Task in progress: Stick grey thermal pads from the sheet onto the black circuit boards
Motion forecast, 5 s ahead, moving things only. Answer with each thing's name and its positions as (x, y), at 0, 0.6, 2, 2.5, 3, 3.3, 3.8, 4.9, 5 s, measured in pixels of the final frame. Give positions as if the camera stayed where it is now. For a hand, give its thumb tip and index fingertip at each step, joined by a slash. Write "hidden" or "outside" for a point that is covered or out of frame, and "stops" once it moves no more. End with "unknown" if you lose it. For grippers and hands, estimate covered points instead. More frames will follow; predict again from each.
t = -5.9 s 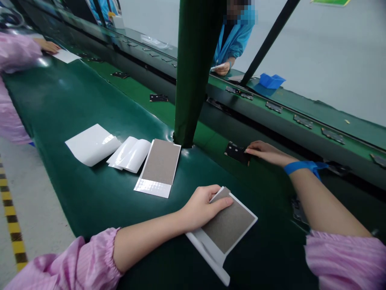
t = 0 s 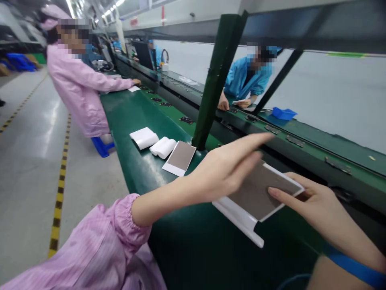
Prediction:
grey thermal pad sheet with curled white backing: (258, 196) (235, 192) (232, 204) (232, 205) (230, 193) (228, 190) (224, 190) stops
black circuit board: (187, 120) (187, 120) (187, 120) (252, 149) (271, 165) (242, 158) (253, 167) hidden hidden
left hand: (258, 164)/(268, 144) (240, 176)/(235, 183) (241, 185)/(238, 195) (242, 186)/(238, 195) (231, 173)/(230, 180) (231, 171)/(229, 178) (229, 171)/(226, 179) (225, 176)/(227, 180) (225, 174)/(226, 178)
right hand: (266, 187)/(268, 186) (245, 168)/(247, 176) (255, 162)/(259, 169) (259, 167)/(265, 171) (278, 173)/(289, 173) (245, 168)/(247, 170) (227, 164)/(230, 173) (228, 149)/(231, 150) (231, 148)/(234, 150)

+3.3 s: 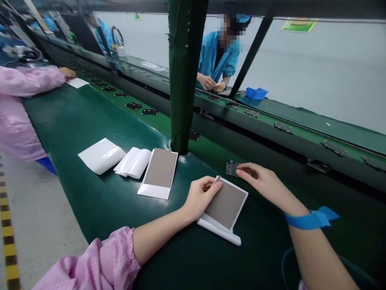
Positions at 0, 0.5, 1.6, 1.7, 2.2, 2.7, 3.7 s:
grey thermal pad sheet with curled white backing: (224, 206) (219, 209) (218, 211) (216, 210) (209, 192) (204, 186) (199, 189)
black circuit board: (238, 170) (249, 172) hidden hidden hidden hidden hidden
black circuit board: (194, 135) (194, 135) (194, 135) (196, 142) (220, 148) (303, 229) (303, 229)
left hand: (223, 181)/(222, 187) (221, 182)/(219, 189) (218, 188)/(220, 192) (217, 186)/(218, 190) (201, 170)/(200, 165) (201, 162)/(198, 162) (204, 169)/(203, 169)
right hand: (237, 170)/(238, 170) (217, 174)/(222, 182) (212, 143)/(215, 144) (215, 142)/(218, 142) (232, 147)/(238, 144) (207, 169)/(209, 164) (210, 172)/(215, 176)

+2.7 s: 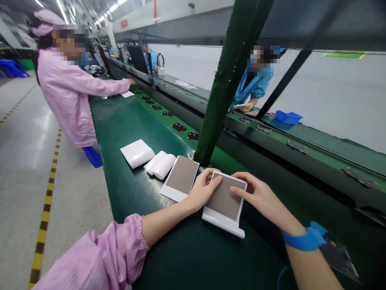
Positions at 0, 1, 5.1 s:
left hand: (225, 176)/(221, 176) (230, 183)/(227, 183) (231, 189)/(226, 185)
right hand: (231, 184)/(231, 180) (235, 188)/(237, 193) unknown

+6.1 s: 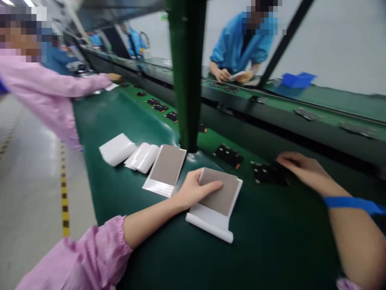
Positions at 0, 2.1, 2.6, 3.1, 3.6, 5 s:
grey thermal pad sheet with curled white backing: (216, 198) (218, 202) (216, 202) (217, 200) (216, 200) (218, 206)
left hand: (224, 184)/(218, 181) (224, 189)/(220, 184) (225, 186)/(220, 182) (225, 187)/(221, 183) (225, 187)/(219, 183) (229, 192)/(223, 188)

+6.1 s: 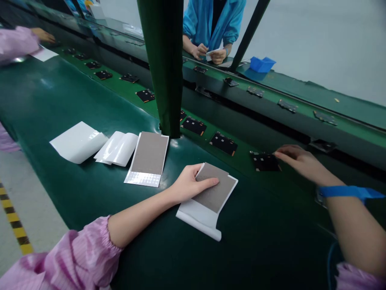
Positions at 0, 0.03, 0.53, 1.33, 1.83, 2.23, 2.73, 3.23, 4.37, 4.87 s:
grey thermal pad sheet with curled white backing: (210, 196) (210, 195) (210, 195) (210, 195) (209, 196) (210, 196) (212, 200) (213, 206) (215, 208) (216, 208)
black circuit board: (265, 162) (265, 162) (276, 168) (310, 191) stops
left hand: (220, 180)/(217, 177) (220, 180)/(217, 177) (220, 180)/(219, 176) (220, 180)/(218, 177) (221, 181)/(218, 178) (220, 181)/(218, 177) (217, 181)/(221, 169) (225, 189)/(224, 191) (224, 193)/(225, 193) (224, 196)/(226, 192)
right hand: (271, 153)/(274, 157) (272, 154)/(274, 158) (277, 161)/(283, 159) (241, 172)/(242, 173) (228, 171)/(230, 176) (251, 165)/(252, 170) (263, 170)/(264, 176) (223, 183)/(226, 191) (305, 189)/(328, 201) (299, 190)/(315, 200)

